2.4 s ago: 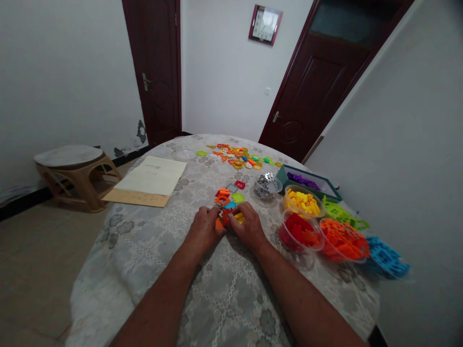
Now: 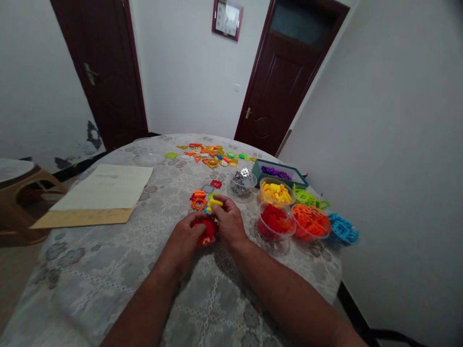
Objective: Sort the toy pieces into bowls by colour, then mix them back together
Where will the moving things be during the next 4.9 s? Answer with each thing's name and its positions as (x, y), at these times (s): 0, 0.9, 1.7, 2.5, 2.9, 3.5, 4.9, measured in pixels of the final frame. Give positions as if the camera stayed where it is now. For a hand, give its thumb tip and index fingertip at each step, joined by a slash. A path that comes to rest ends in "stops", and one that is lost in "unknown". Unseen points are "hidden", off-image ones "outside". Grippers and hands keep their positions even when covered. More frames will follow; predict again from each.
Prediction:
solid orange square tile: hidden (191, 230) (195, 232) (207, 247) (206, 248) (209, 246) (208, 230)
orange lattice tile: hidden hidden hidden (211, 232) (209, 226) (213, 239) (292, 218)
solid red square tile: (206, 227) (196, 208) (202, 211) (229, 225) (272, 215) stops
small red toy piece: hidden (231, 230) (276, 211) hidden hidden hidden hidden
left hand: (209, 229)/(212, 217) (192, 216)/(186, 206) (197, 217)/(193, 207) (214, 234)/(216, 216) (216, 226)/(214, 220) (215, 241)/(217, 237) (207, 235)/(214, 212)
right hand: (215, 206)/(215, 197) (241, 224)/(229, 213) (278, 214)/(274, 206) (236, 226)/(233, 216) (279, 213)/(276, 205) (222, 243)/(219, 236) (301, 216)/(297, 212)

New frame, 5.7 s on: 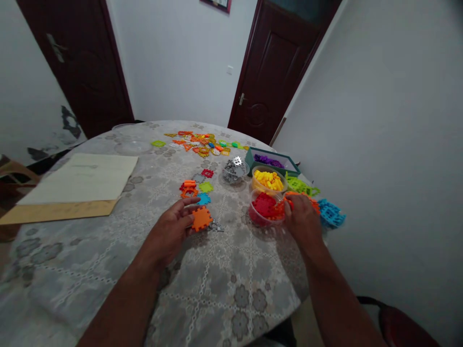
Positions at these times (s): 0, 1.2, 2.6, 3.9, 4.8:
solid orange square tile: (201, 219) (307, 195) (294, 199) stops
grey lattice tiles: (207, 221) (207, 221) (201, 225) (215, 208) (232, 166)
grey lattice tiles: hidden hidden hidden (206, 227) (192, 216)
left hand: (199, 218)/(201, 200) (191, 201)/(186, 200) (185, 228)/(199, 213) (205, 237)/(208, 228) (197, 221)/(199, 206)
right hand: (288, 202)/(286, 198) (317, 198)/(313, 193) (196, 229)/(197, 221) (213, 209)/(211, 199) (235, 160)/(234, 157)

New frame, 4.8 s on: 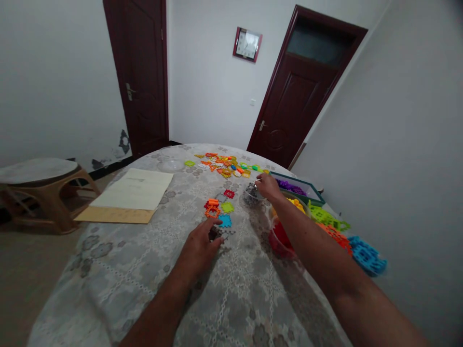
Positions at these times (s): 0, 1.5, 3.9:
grey lattice tiles: (217, 233) (212, 231) (255, 187)
left hand: (221, 239)/(223, 224) (215, 229)/(215, 218) (203, 217)/(200, 214)
right hand: (258, 183)/(256, 180) (243, 186)/(247, 181) (212, 206)/(213, 201)

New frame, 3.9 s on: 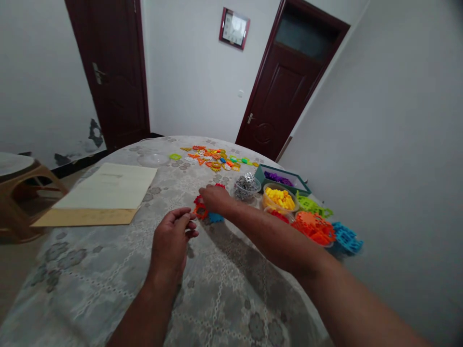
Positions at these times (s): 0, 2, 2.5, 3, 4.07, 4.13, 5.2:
blue square tile: (215, 218) (215, 218) (215, 218) (215, 218) (215, 218) (215, 218) (228, 245)
lime green square tile: (218, 201) (218, 201) (218, 201) (218, 201) hidden hidden (224, 237)
red square frame tile: hidden (204, 198) (204, 198) (204, 198) (200, 207) (200, 210) (210, 227)
orange ring tile: (202, 214) (202, 214) (202, 214) (202, 214) (202, 214) (202, 214) (202, 238)
right hand: (202, 201)/(203, 196) (336, 228)/(333, 226) (332, 225)/(326, 220) (347, 231)/(340, 225) (202, 196)/(212, 193) (201, 199)/(212, 195) (216, 251)/(214, 229)

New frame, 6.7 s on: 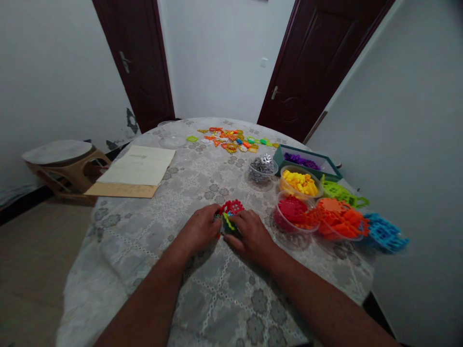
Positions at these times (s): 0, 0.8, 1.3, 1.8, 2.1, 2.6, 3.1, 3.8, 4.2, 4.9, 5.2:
blue square tile: hidden (232, 211) (224, 223) (219, 226) (220, 225) (215, 221) (214, 218) (215, 216) (210, 212) (215, 224) (210, 219)
lime green square tile: (229, 222) (246, 204) (234, 210) (233, 208) (231, 210) (234, 211) (356, 172) hidden hidden hidden hidden
red lattice tile: (236, 206) (236, 206) (236, 206) (236, 206) (236, 206) (236, 206) (236, 206) (236, 206) (236, 206) (233, 208) (227, 213)
red square frame tile: (226, 207) (226, 207) (226, 207) (226, 207) (226, 207) (226, 207) (226, 207) (226, 207) (226, 207) (224, 206) (217, 202)
orange ring tile: hidden (214, 224) (216, 234) hidden hidden hidden hidden hidden hidden hidden hidden
left hand: (218, 220)/(225, 220) (213, 212)/(220, 205) (225, 204)/(226, 207) (227, 216)/(226, 210) (227, 214)/(224, 211) (221, 210)/(219, 202) (219, 204)/(216, 200) (219, 205)/(217, 202) (212, 201)/(210, 197) (223, 211)/(222, 206) (217, 204)/(215, 205)
right hand: (227, 235)/(228, 223) (240, 210)/(239, 213) (228, 215)/(226, 216) (235, 210)/(230, 213) (233, 216)/(232, 223) (242, 215)/(239, 218) (363, 177)/(356, 179) (363, 175)/(353, 169) (226, 214)/(230, 194) (226, 217)/(231, 204) (234, 212)/(231, 198)

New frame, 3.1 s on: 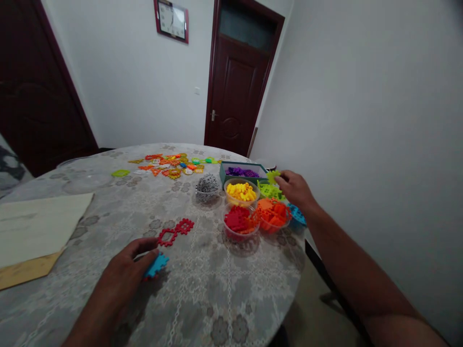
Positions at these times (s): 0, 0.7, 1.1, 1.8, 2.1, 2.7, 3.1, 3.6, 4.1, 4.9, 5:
blue square tile: (156, 265) (156, 263) (148, 261) (157, 272) (150, 269) (143, 254) (190, 228) (196, 237) stops
red lattice tile: (184, 227) (184, 227) (184, 227) (179, 244) (171, 253) (168, 260) (261, 195) (253, 206) hidden hidden hidden
red square frame tile: (167, 237) (167, 237) (167, 237) (170, 244) (158, 244) (146, 234) (192, 209) (202, 220) (208, 221) (244, 208) (243, 211)
orange ring tile: hidden hidden hidden hidden hidden hidden (191, 236) (195, 244) (196, 246) stops
left hand: (160, 246)/(157, 242) (158, 248)/(158, 244) (148, 247)/(147, 241) (165, 253)/(166, 247) (157, 248)/(157, 249) (152, 239)/(147, 238) (194, 216)/(191, 214) (202, 221)/(201, 221) (205, 221)/(205, 222) (190, 213)/(206, 220) (189, 213)/(205, 220)
right hand: (276, 180)/(274, 182) (273, 179)/(268, 176) (171, 255)/(173, 229) (173, 258)/(176, 239) (181, 248)/(175, 234) (164, 268)/(167, 260) (268, 196)/(266, 196) (261, 200)/(258, 201) (244, 208)/(238, 207) (248, 208)/(245, 205) (248, 210)/(244, 207)

